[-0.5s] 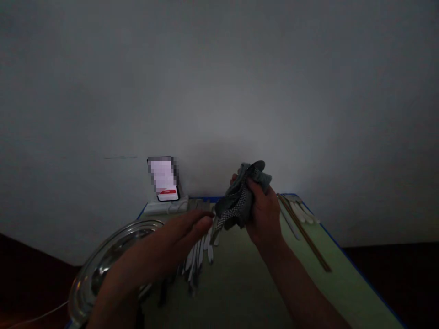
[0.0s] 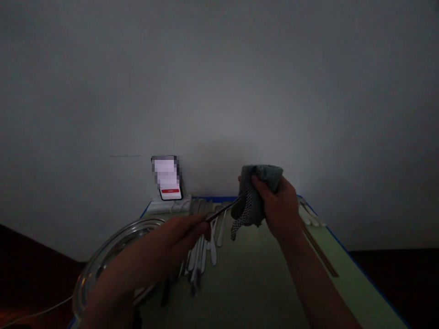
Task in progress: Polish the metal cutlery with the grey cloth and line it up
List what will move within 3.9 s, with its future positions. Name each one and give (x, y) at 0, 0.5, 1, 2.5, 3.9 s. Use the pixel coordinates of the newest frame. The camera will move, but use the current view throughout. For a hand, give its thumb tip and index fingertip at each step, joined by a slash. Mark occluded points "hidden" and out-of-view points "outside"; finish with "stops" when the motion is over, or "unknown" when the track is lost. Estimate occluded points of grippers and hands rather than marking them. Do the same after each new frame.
long metal spoon: (230, 205) (230, 207) (229, 208) (225, 221) (238, 196)
grey cloth: (255, 194) (252, 210) (260, 190) (262, 233) (268, 197)
right hand: (252, 178)/(251, 174) (244, 196)/(240, 190) (280, 172)/(256, 166) (248, 221)/(245, 216) (268, 182)/(262, 175)

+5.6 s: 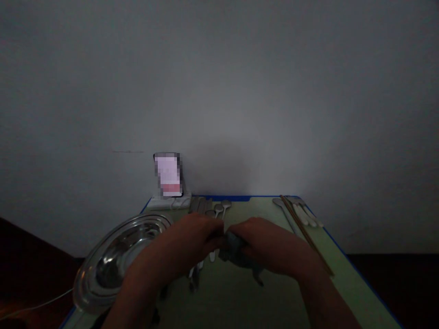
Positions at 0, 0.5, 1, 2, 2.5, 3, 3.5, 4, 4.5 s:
long metal spoon: hidden hidden (225, 232) (218, 207) (219, 213) (219, 221) (223, 217) (215, 211) (218, 228)
grey cloth: (237, 250) (256, 237) (250, 236) (242, 207) (242, 201) (252, 230) (258, 206) (239, 207) (253, 239)
right hand: (239, 246)/(234, 250) (258, 237)/(250, 239) (250, 233)/(235, 232) (238, 191)/(235, 187) (248, 181)/(237, 180) (249, 224)/(241, 228) (261, 190)/(249, 188) (244, 188)/(233, 186) (248, 230)/(243, 232)

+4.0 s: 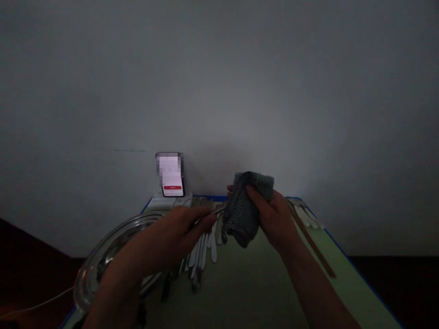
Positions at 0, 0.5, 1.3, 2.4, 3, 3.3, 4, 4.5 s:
long metal spoon: (220, 210) (223, 228) (221, 209) (227, 200) (245, 193) (225, 198) (221, 201) (227, 218)
grey cloth: (244, 207) (258, 239) (250, 202) (261, 207) (237, 212) (253, 199) (244, 206) (260, 231)
left hand: (218, 220)/(216, 233) (206, 236)/(204, 244) (220, 216)/(217, 234) (192, 209)/(189, 219) (217, 213)/(216, 222) (210, 213)/(207, 222) (205, 215)/(202, 225) (197, 227)/(188, 240)
right hand: (250, 188)/(238, 185) (253, 229)/(248, 232) (262, 184)/(244, 182) (255, 196)/(250, 194) (240, 192)/(230, 187) (260, 181)/(246, 177) (247, 189)/(239, 182) (256, 222)/(244, 217)

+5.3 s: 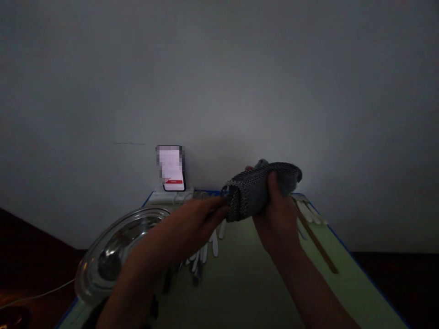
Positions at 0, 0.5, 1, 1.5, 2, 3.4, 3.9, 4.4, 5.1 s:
long metal spoon: (230, 203) (231, 198) (231, 220) (236, 201) (230, 204) (220, 194) (223, 198) (228, 195) (226, 194)
grey cloth: (257, 188) (258, 209) (267, 231) (270, 199) (263, 202) (268, 181) (259, 193) (262, 191) (261, 185)
left hand: (228, 211)/(227, 221) (193, 215)/(187, 230) (200, 226)/(189, 241) (208, 210)/(202, 233) (203, 213)/(194, 236) (199, 207)/(195, 225) (199, 210)/(192, 226) (209, 206)/(206, 223) (206, 207)/(200, 222)
right hand: (276, 172)/(256, 167) (254, 199)/(248, 191) (267, 225)/(246, 220) (273, 179)/(264, 169) (268, 182)/(257, 172) (293, 167)/(262, 155) (272, 174)/(264, 163) (274, 171)/(264, 165) (277, 169)/(268, 162)

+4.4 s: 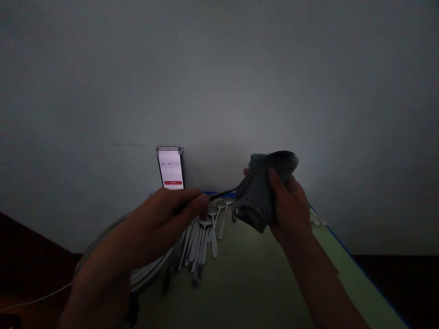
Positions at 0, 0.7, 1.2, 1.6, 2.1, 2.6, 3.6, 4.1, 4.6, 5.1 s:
long metal spoon: (228, 192) (226, 191) (232, 207) (235, 199) (237, 200) (248, 192) (223, 240) (228, 223) (238, 197) hidden
grey cloth: (261, 188) (260, 183) (267, 211) (277, 183) (278, 185) (239, 197) (256, 260) (250, 231) (285, 183) (257, 192)
left hand: (209, 202)/(206, 220) (205, 204)/(199, 219) (203, 212)/(191, 233) (222, 207)/(205, 231) (222, 207)/(208, 230) (217, 212)/(220, 226) (221, 241)/(213, 257) (215, 224)/(214, 237) (211, 202)/(208, 223) (229, 204)/(231, 217)
right hand: (273, 168)/(263, 163) (276, 166)/(267, 160) (258, 198)/(251, 187) (302, 169)/(283, 155) (307, 173)/(284, 158) (255, 185)/(235, 178) (245, 249)/(238, 253) (254, 228)/(243, 228) (298, 171)/(287, 157) (271, 173)/(255, 168)

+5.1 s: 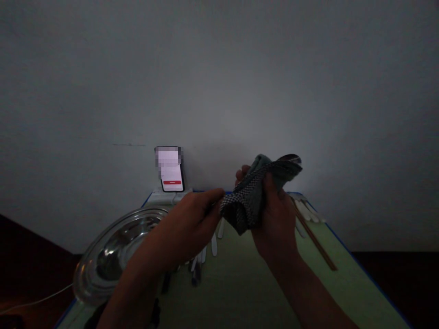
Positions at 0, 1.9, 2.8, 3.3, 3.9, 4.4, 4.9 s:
long metal spoon: hidden hidden (232, 210) (228, 207) (224, 204) (220, 196) (230, 185)
grey cloth: (255, 192) (254, 246) (273, 220) (272, 216) (264, 214) (252, 182) (263, 193)
left hand: (227, 204)/(230, 217) (228, 235)/(219, 252) (195, 215)/(184, 239) unknown
right hand: (269, 173)/(253, 167) (249, 240)/(246, 241) (264, 207)/(258, 205) (260, 203)/(253, 198) (252, 195)/(251, 197) (266, 166)/(253, 159) (257, 180)/(249, 165)

